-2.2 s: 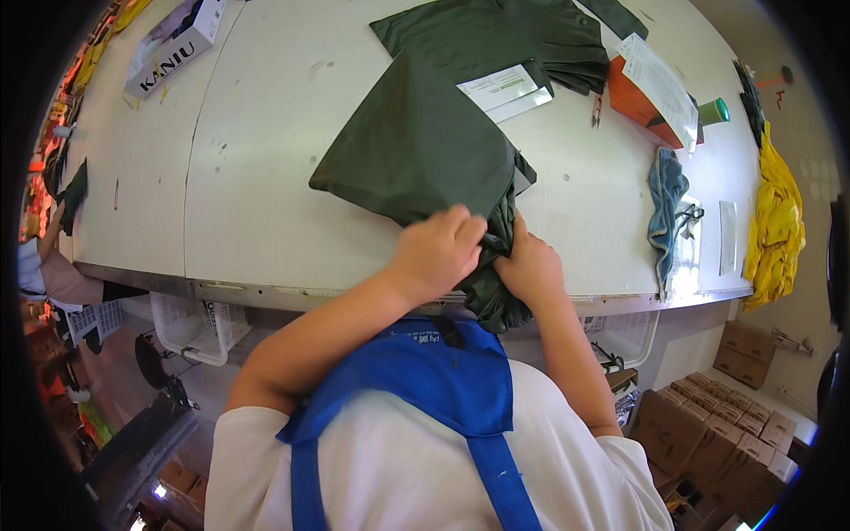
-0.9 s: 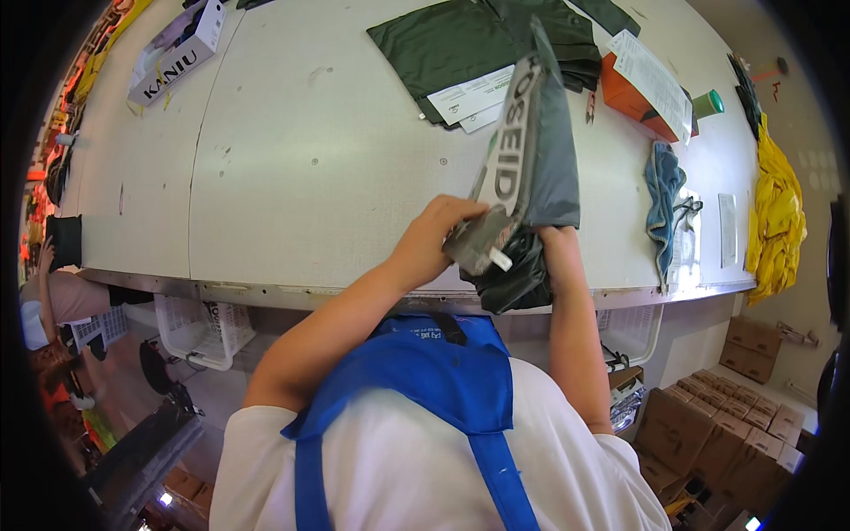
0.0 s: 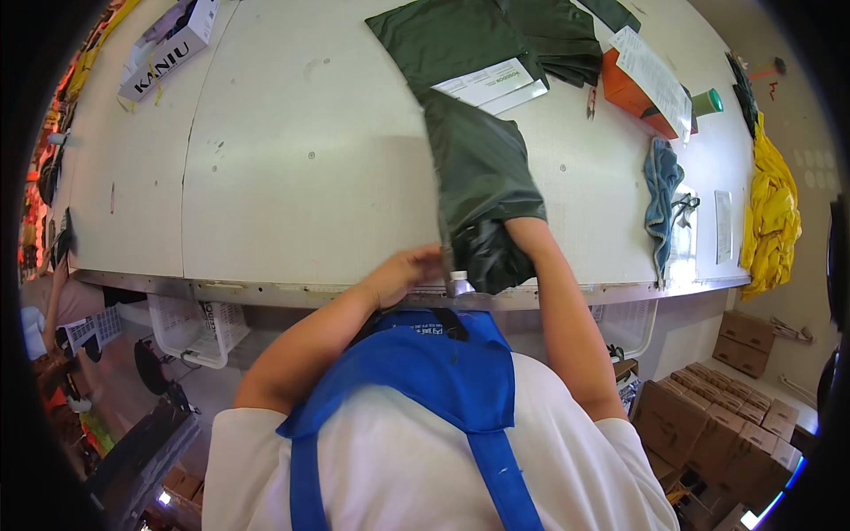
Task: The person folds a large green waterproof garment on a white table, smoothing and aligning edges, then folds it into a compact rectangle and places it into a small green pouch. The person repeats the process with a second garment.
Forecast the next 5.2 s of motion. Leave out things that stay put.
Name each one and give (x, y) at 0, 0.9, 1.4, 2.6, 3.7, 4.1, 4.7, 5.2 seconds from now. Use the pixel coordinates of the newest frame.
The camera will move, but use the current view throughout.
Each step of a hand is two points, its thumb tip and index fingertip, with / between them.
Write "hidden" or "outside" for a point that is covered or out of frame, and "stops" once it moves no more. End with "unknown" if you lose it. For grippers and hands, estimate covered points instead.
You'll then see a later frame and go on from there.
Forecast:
green pouch with printed clear front: (478, 166) (459, 163) (434, 175) (466, 228) (472, 259) (469, 257) (471, 261) (478, 263)
folded green waterproof garment: (494, 259) hidden hidden (388, 260) (439, 245) (436, 242) (445, 250) (452, 254)
left hand: (435, 260)/(445, 245) (449, 244)/(436, 200) (425, 257)/(420, 216) (401, 186)/(402, 145) (416, 212)/(412, 214) (422, 216)/(421, 218) (448, 209)/(465, 218) (448, 229)/(465, 237)

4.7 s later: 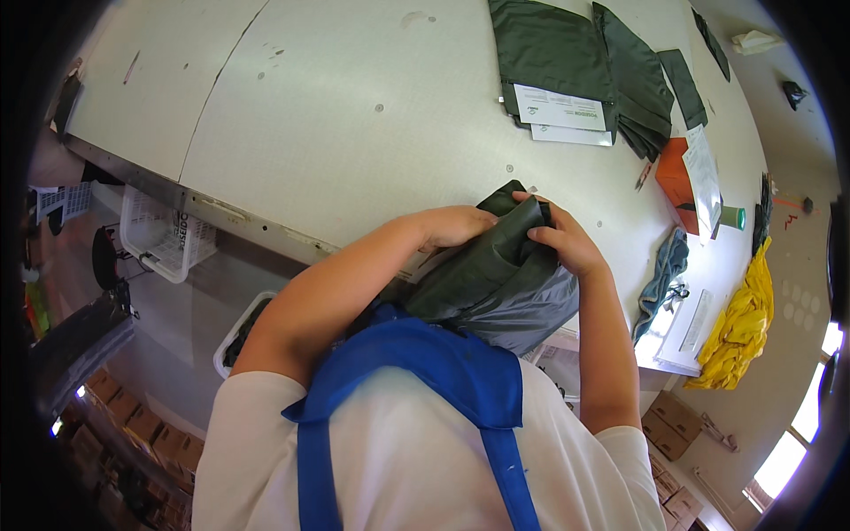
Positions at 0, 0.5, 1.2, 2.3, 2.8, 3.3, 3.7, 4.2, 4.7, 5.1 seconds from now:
green pouch with printed clear front: (502, 281) (507, 286) (505, 282) (473, 159) (471, 158) (468, 161) (583, 288) (488, 272) (475, 269) (479, 262)
folded green waterproof garment: (481, 262) (490, 269) (485, 268) hidden hidden hidden (585, 309) (447, 246) hidden hidden
left hand: (501, 224)/(507, 237) (490, 241)/(499, 254) (475, 225)/(479, 217) (497, 240)/(498, 236) (506, 254)/(510, 247) (499, 253)/(512, 243) (640, 251)/(648, 239) (440, 209)/(440, 192) (445, 182)/(447, 169) (469, 190)/(465, 185)
right hand: (533, 234)/(515, 202) (533, 240)/(523, 219) (535, 235)/(535, 222) (481, 274)/(480, 252) (467, 223)/(476, 188) (496, 269)/(494, 249) (612, 253)/(645, 209) (491, 197)/(499, 181) (475, 217)/(490, 209) (480, 196)/(507, 185)

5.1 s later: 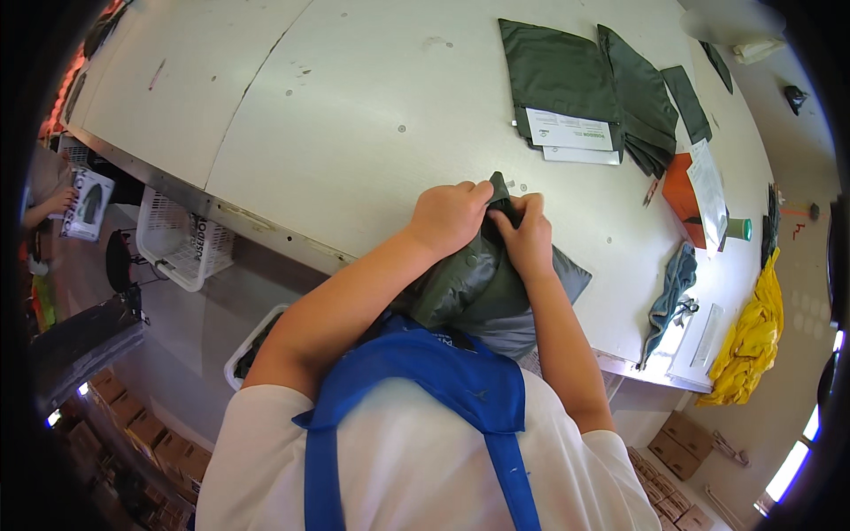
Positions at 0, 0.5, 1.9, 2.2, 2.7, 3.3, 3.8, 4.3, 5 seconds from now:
green pouch with printed clear front: (494, 276) (490, 264) (529, 262) (527, 262) (530, 275) (531, 279) (528, 266) (522, 275) (512, 276)
left hand: (485, 208)/(482, 202) (436, 255)/(435, 245) (475, 253)/(473, 245) (479, 253)/(473, 244) (481, 254)/(480, 243) (485, 254)/(481, 243) (470, 283)/(462, 279) (448, 300)/(443, 298) (436, 271)/(429, 262)
right hand: (496, 214)/(521, 204) (501, 214)/(515, 187) (460, 274)/(476, 224) (489, 265)/(496, 228) (459, 324)/(454, 316) (470, 301)/(472, 297) (477, 278)/(483, 277) (486, 256)/(494, 258) (491, 257)/(506, 243)

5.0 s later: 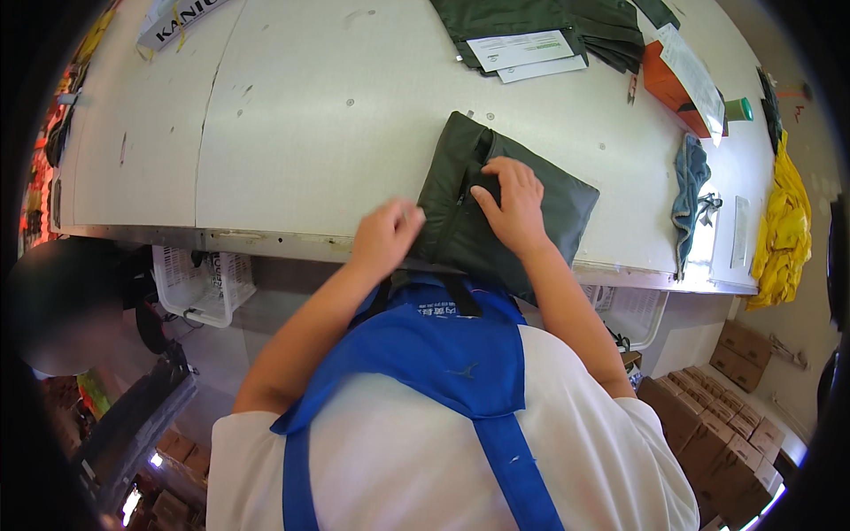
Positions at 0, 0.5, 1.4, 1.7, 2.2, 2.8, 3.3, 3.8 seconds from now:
green pouch with printed clear front: (502, 206) (512, 207) (513, 217) (543, 214) (617, 382) hidden hidden hidden
left hand: (425, 225)/(417, 219) (471, 186)/(454, 175) (468, 252)/(456, 184) (509, 241)/(503, 177) (579, 377)/(598, 365) (525, 169)/(531, 144) (429, 170)/(418, 139) (365, 355)/(345, 372)
right hand: (474, 193)/(484, 175) (478, 203)/(493, 171) (501, 178)/(504, 175) (528, 215)/(553, 197) (631, 420)/(636, 412) (696, 341)/(690, 351) (580, 218)/(584, 198) (486, 217)/(484, 195)

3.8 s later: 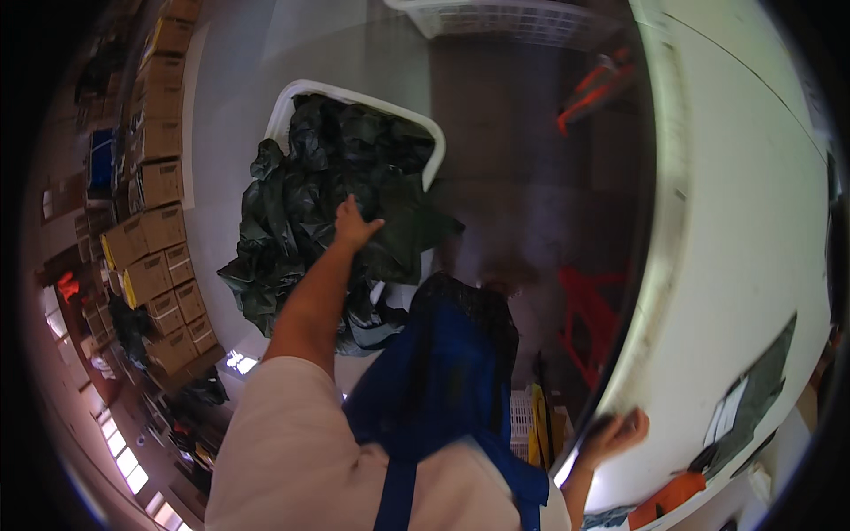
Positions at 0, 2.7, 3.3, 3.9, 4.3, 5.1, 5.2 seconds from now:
green hooded waterproof jacket: (339, 206) (777, 301) (770, 367) (761, 314) (766, 319) (742, 331) (737, 329)
left hand: (378, 219)/(345, 191) (778, 399)/(788, 402) unknown
right hand: (620, 415)/(641, 409) (656, 517)/(663, 516) (687, 526)/(695, 522) (765, 388)/(779, 384) (767, 382)/(768, 383) (706, 419)/(712, 438) (702, 430)/(708, 438)

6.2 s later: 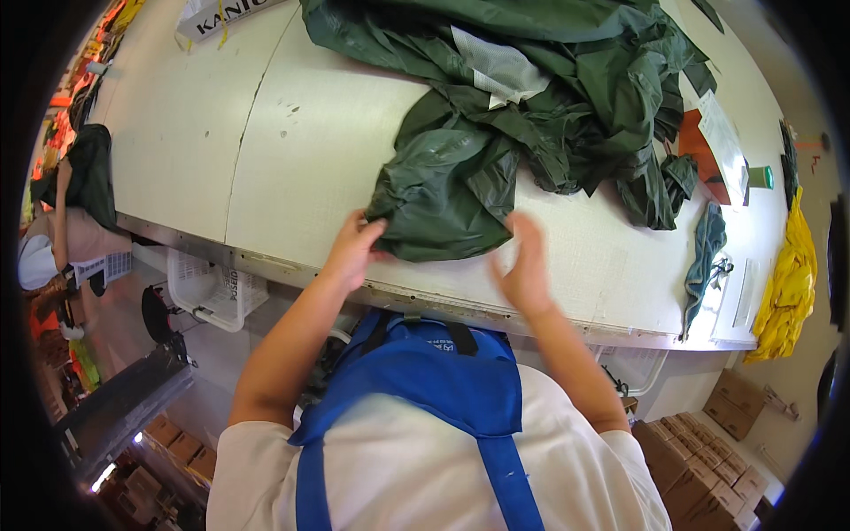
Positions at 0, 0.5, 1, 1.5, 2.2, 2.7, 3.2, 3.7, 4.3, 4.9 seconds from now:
green hooded waterproof jacket: (511, 93) (500, 86) (494, 104) (478, 146) (479, 165) (470, 176) (467, 184) (466, 178) (471, 180) (474, 172)
left hand: (381, 217)/(373, 206) (472, 194)/(480, 177) (494, 243)/(515, 196) (403, 312)/(408, 296) (347, 216)/(355, 212) (370, 235)/(366, 229) (343, 231)/(350, 212) (347, 221)/(352, 214) (350, 201)/(341, 183) (421, 270)/(450, 247)
right hand: (493, 251)/(507, 212) (486, 233)/(515, 179) (530, 280)/(524, 211) (553, 315)/(549, 297) (599, 318)/(595, 306) (425, 330)/(429, 312) (519, 308)/(529, 297) (571, 304)/(584, 306) (402, 322)/(416, 285) (502, 204)/(508, 202)

